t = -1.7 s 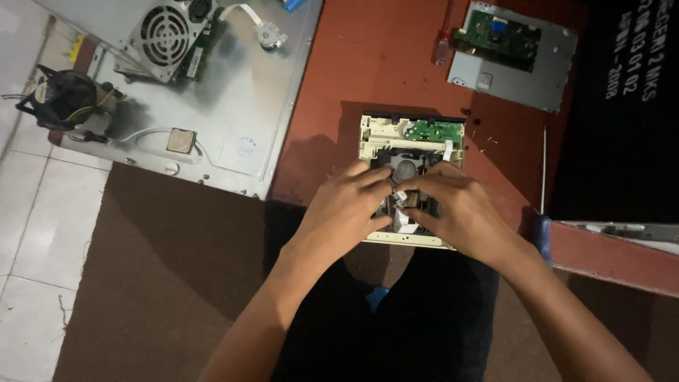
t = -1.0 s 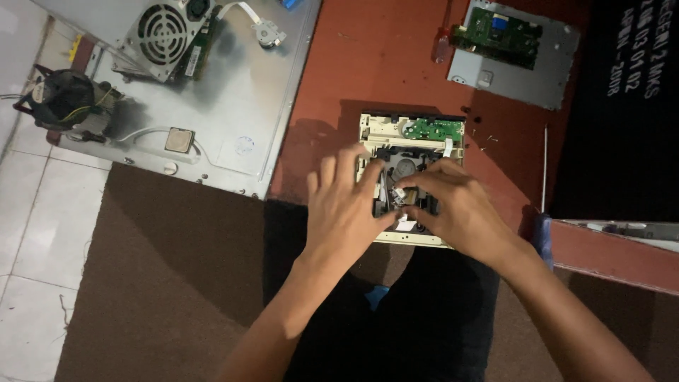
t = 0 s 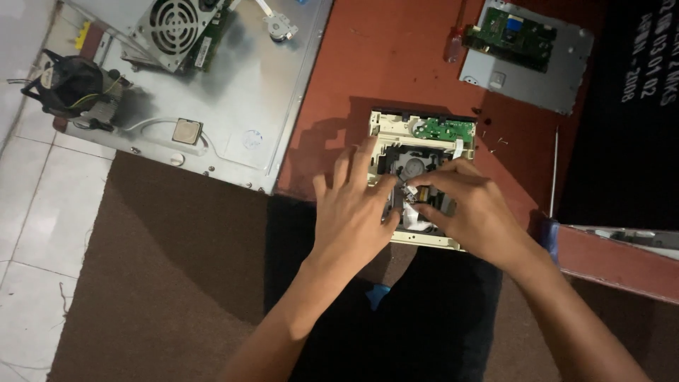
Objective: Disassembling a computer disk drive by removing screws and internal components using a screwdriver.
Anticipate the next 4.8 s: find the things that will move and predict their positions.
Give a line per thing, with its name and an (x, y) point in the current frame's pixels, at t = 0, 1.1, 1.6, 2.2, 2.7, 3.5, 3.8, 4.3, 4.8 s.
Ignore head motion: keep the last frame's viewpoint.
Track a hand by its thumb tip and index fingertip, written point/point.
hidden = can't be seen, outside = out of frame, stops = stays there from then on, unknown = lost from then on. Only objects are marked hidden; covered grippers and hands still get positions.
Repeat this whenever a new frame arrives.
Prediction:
left hand: (393, 213)/(390, 185) (388, 218)/(395, 187) (388, 215)/(422, 171) (395, 225)/(392, 213) (397, 223)/(390, 215) (393, 221)/(394, 215) (392, 225)/(391, 213) (388, 217)/(383, 223) (392, 216)/(393, 221)
right hand: (424, 211)/(415, 182) (425, 214)/(417, 188) (427, 213)/(422, 191) (428, 215)/(417, 190) (425, 215)/(417, 194) stops

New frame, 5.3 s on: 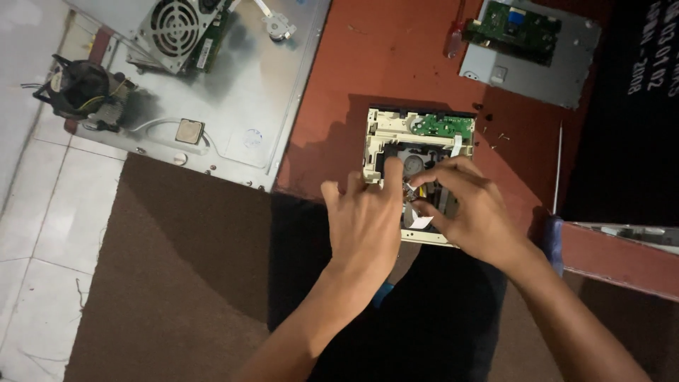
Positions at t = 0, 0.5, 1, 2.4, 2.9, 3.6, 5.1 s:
left hand: (377, 206)/(393, 169) (384, 201)/(383, 177) (387, 205)/(395, 173) (381, 203)/(388, 187) (382, 203)/(389, 186) (385, 203)/(397, 182) (396, 211)/(385, 213)

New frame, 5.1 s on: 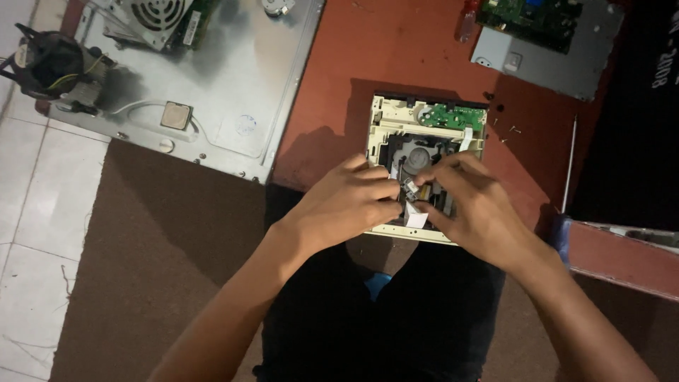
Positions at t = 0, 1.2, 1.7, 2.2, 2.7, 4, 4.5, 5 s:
left hand: (395, 205)/(384, 207) (415, 203)/(419, 181) (419, 209)/(423, 186) (423, 207)/(423, 184) (418, 201)/(419, 180) stops
right hand: (428, 204)/(424, 181) (481, 216)/(478, 207) (438, 257)/(442, 235) (466, 224)/(461, 210) (452, 230)/(453, 208) (442, 234)/(437, 227) (443, 242)/(433, 229) (438, 235)/(436, 230)

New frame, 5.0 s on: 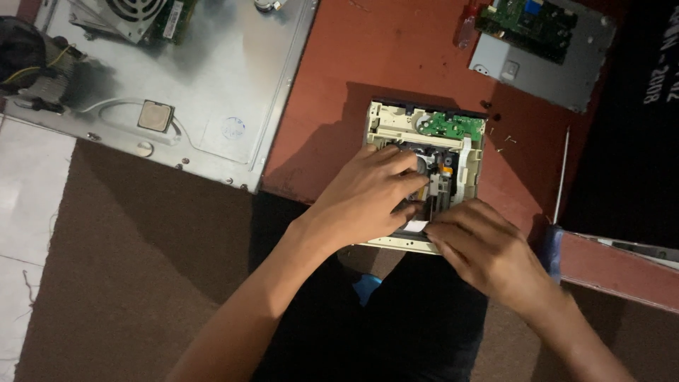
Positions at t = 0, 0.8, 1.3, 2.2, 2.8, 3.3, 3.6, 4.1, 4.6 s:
left hand: (413, 205)/(420, 182) (413, 205)/(412, 186) (413, 204)/(411, 189) (409, 206)/(408, 188) (415, 202)/(407, 191) (389, 232)/(391, 164) (394, 229)/(403, 152) (399, 198)/(429, 169) (390, 210)/(416, 177)
right hand: (434, 240)/(432, 235) (438, 243)/(431, 225) (435, 239)/(429, 226) (443, 231)/(433, 214) (438, 234)/(436, 215) (477, 228)/(492, 214) (484, 210)/(486, 203) (482, 207)/(481, 197) (474, 208)/(479, 196)

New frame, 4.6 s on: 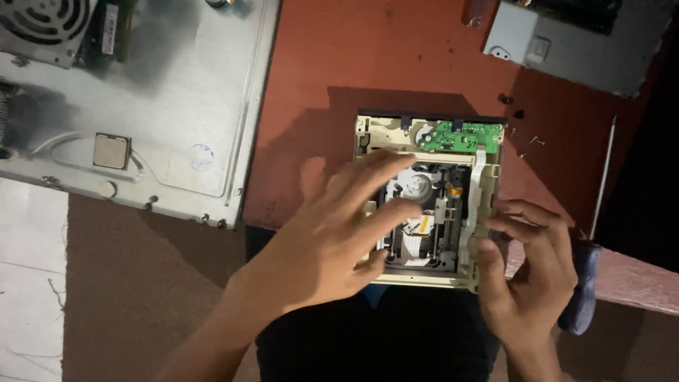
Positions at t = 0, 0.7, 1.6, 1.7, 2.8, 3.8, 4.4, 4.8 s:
open cream optical disk drive: (426, 199) (437, 201) (423, 221) stops
red-handled screwdriver: (476, 11) (476, 11) (476, 11) (476, 11) outside outside (523, 289) (490, 277)
laser pickup assembly with white ribbon: (419, 224) (435, 224) (418, 239) stops
small black screw: (506, 99) (506, 99) hidden hidden hidden (448, 340) (391, 269) (396, 262)
left hand: (381, 246)/(409, 218) (408, 245)/(428, 215) (518, 133)/(547, 133) (517, 132)/(545, 129) (354, 306)/(359, 294) (444, 342)/(456, 343) (395, 288)/(406, 267) (396, 274)/(414, 264)
right hand: (480, 240)/(487, 225) (547, 258)/(558, 251) (557, 322)/(600, 302) (563, 319)/(616, 311) (509, 11)/outside outside (589, 308)/(599, 313) (523, 290)/(546, 287)

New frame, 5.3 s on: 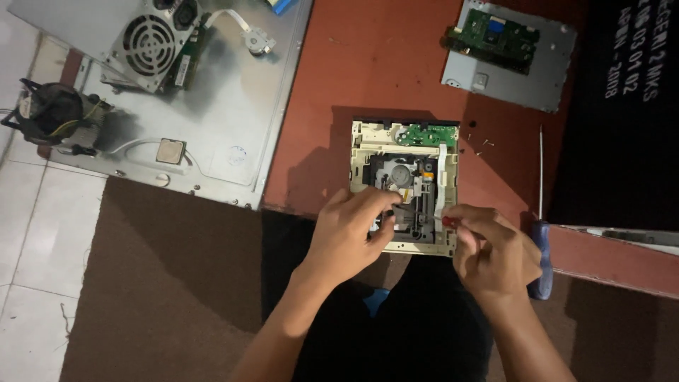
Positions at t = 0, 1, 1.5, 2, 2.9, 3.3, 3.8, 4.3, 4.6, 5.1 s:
red-handled screwdriver: (450, 222) (480, 155) (536, 250) (592, 344) (509, 293) (481, 285) (463, 225) (461, 223) (460, 227) (459, 229)
small black screw: (388, 213) hidden hidden (416, 260) (417, 250) (416, 247) hidden hidden hidden hidden
left hand: (388, 215)/(402, 196) (396, 224)/(399, 210) (395, 224)/(398, 221) (416, 264)/(408, 257) (410, 257)/(416, 246) (412, 252)/(420, 244) (397, 227)/(422, 218) (396, 222)/(393, 231) (398, 216)/(413, 226) (404, 220)/(417, 230)
right hand: (454, 224)/(447, 218) (409, 203)/(411, 101) (473, 194)/(514, 125) (587, 319)/(590, 341) (536, 307)/(530, 300) (481, 299)/(489, 293) (451, 226)/(459, 231) (444, 226)/(456, 228) (446, 231)/(457, 234) (445, 234)/(456, 235)

